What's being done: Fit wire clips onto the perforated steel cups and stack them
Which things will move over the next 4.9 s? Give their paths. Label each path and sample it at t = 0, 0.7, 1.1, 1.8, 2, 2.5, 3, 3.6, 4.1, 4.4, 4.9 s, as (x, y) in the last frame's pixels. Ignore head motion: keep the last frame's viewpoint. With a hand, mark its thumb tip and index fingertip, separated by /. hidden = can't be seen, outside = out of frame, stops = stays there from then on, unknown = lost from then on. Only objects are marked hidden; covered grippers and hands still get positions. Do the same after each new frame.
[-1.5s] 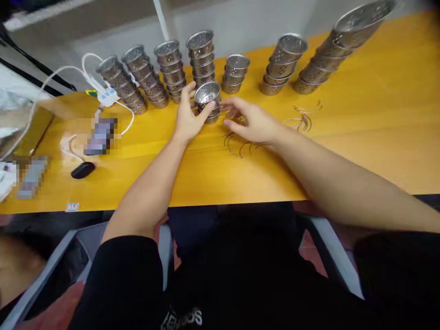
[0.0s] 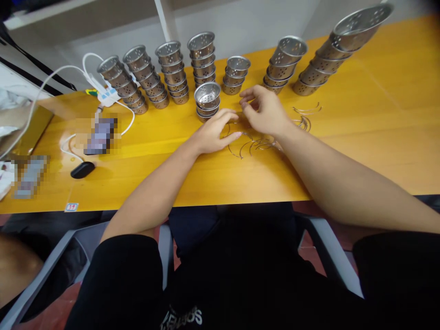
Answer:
perforated steel cup: (237, 67) (237, 67) (237, 67) (233, 68) (235, 67) (233, 96) (227, 110) (225, 110) (225, 113) stops
curved wire clip: hidden hidden hidden hidden hidden hidden hidden (270, 128) (269, 119) (268, 101) (253, 101)
left hand: (240, 136)/(240, 121) (229, 131)/(228, 117) (229, 134)/(230, 121) (229, 133)/(230, 121) (228, 132)/(229, 120) (236, 126)/(226, 95) (232, 125)/(223, 102) (227, 127)/(222, 96) (229, 128)/(224, 103) (233, 132)/(225, 102) (233, 128)/(223, 100)
right hand: (232, 107)/(234, 98) (231, 110)/(235, 100) (234, 97)/(238, 78) (231, 82)/(237, 78) (231, 80)/(239, 73) (233, 109)/(236, 109) (254, 139)/(258, 107) (269, 122)/(264, 126) (265, 112)/(261, 114) (264, 98)/(261, 101) (244, 108)/(243, 105)

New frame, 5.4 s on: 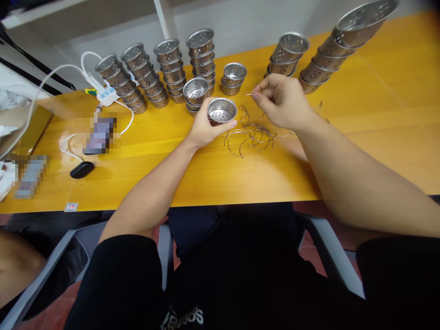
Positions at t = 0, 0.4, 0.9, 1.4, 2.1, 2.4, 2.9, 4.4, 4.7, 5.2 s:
perforated steel cup: (222, 113) (224, 111) (228, 113) (230, 115) (229, 116) (228, 115) (226, 112) (188, 77) (194, 78) (194, 82)
curved wire clip: (254, 95) (249, 98) (240, 104) (236, 109) (233, 113) (231, 115) (226, 113) hidden hidden hidden
left hand: (233, 126)/(222, 103) (234, 122)/(225, 97) (240, 130)/(228, 103) (245, 132)/(231, 105) (240, 132)/(232, 107) (239, 130)/(232, 107) (241, 122)/(227, 101) (197, 86)/(174, 63) (201, 89)/(181, 65) (202, 89)/(185, 69)
right hand: (241, 96)/(250, 99) (235, 99)/(245, 102) (226, 103)/(231, 104) (223, 109)/(234, 107) (231, 118)/(241, 111) (230, 123)/(239, 115) (229, 109)/(239, 103) (232, 111)/(241, 102) (231, 114)/(240, 105) (231, 111)/(235, 106)

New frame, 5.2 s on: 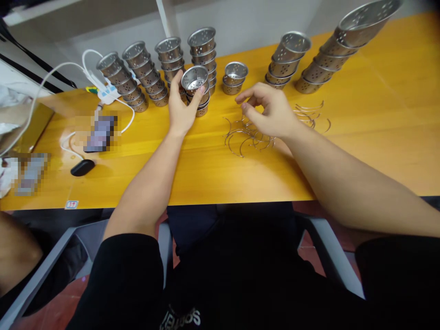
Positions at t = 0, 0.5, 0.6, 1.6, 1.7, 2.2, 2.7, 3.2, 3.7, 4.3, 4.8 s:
perforated steel cup: (236, 73) (236, 73) (236, 73) (236, 73) (236, 73) (236, 73) (236, 73) (236, 73) (232, 75) (237, 69) (228, 108)
left hand: (203, 88)/(186, 68) (202, 90)/(180, 65) (203, 90)/(180, 65) (196, 87)/(182, 62) (197, 87)/(189, 70) (202, 88)/(190, 74) (206, 88)/(184, 57) (232, 128)/(234, 127) (229, 127)/(231, 126) (228, 123)/(228, 105) (231, 124)/(225, 97)
right hand: (232, 111)/(236, 105) (231, 110)/(235, 104) (231, 110)/(235, 105) (230, 115)/(234, 106) (230, 115)/(233, 107) (230, 115)/(234, 110) (231, 116)/(233, 111) (234, 101)/(240, 93) (230, 90)/(237, 83) (230, 84)/(233, 78) (257, 124)/(255, 96)

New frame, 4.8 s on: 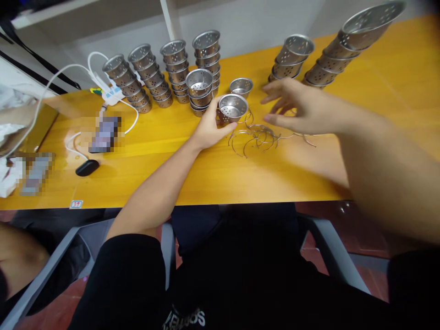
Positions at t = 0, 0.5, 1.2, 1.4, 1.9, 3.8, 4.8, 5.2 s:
perforated steel cup: (232, 109) (238, 116) (238, 117) (236, 115) (231, 115) (229, 108) (230, 110) (234, 113)
curved wire clip: hidden hidden (258, 125) (255, 127) (263, 120) (264, 103) (255, 104) (248, 106)
left hand: (235, 125)/(228, 98) (238, 133)/(236, 108) (239, 133)/(236, 111) (239, 131)/(232, 105) (241, 129)/(232, 101) (233, 121)/(229, 90) (235, 120)/(228, 94) (242, 124)/(233, 100)
right hand: (261, 126)/(258, 98) (292, 141)/(290, 129) (258, 134)/(256, 129) (261, 130)/(253, 130) (260, 121)/(258, 121) (258, 104)/(259, 102) (254, 109)/(251, 105) (235, 109)/(247, 107)

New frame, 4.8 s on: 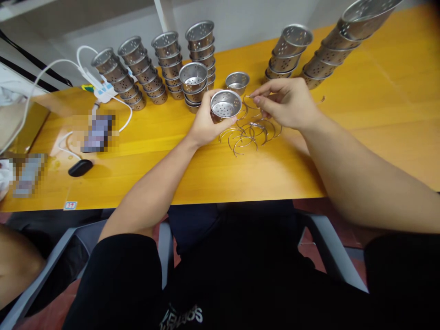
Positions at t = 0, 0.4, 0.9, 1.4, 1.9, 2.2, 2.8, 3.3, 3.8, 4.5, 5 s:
perforated steel cup: (225, 106) (229, 109) (235, 113) (230, 112) (231, 113) (231, 113) (230, 112) (226, 109) (225, 108) (227, 109) (186, 61)
curved wire clip: (252, 99) (243, 101) (239, 106) (242, 107) (234, 114) (234, 114) (234, 111) (227, 109) (226, 109) hidden hidden
left hand: (231, 117)/(223, 89) (238, 120)/(229, 96) (246, 131)/(235, 100) (241, 120)/(233, 105) (239, 129)/(233, 105) (240, 129)/(233, 104) (238, 128)/(231, 100) (235, 121)/(225, 98) (234, 118)/(225, 92) (232, 121)/(224, 88) (198, 81)/(178, 41)
right hand: (250, 104)/(247, 101) (230, 105)/(243, 103) (226, 107)/(240, 107) (233, 99)/(238, 107) (234, 120)/(246, 112) (231, 124)/(244, 114) (238, 112)/(238, 105) (236, 109)/(236, 103) (236, 114)/(231, 112) (244, 100)/(240, 93) (247, 93)/(249, 94)

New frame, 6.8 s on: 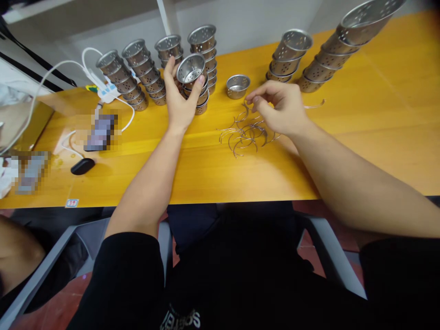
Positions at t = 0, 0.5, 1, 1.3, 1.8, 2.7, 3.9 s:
perforated steel cup: (194, 91) (194, 91) (194, 91) (192, 94) (196, 95) (197, 96) (198, 100)
perforated steel cup: (191, 72) (191, 72) (191, 72) (190, 72) (196, 75) (198, 75) (198, 83)
left hand: (200, 80)/(182, 49) (200, 82)/(184, 52) (201, 81)/(180, 49) (206, 97)/(181, 55) (207, 103)/(198, 79) (211, 104)/(198, 66) (212, 106)/(199, 87)
right hand: (243, 101)/(245, 106) (244, 103)/(244, 106) (209, 105)/(199, 65) (194, 89)/(191, 84) (191, 93)/(189, 89) (197, 99)/(192, 92) (196, 95)/(185, 82)

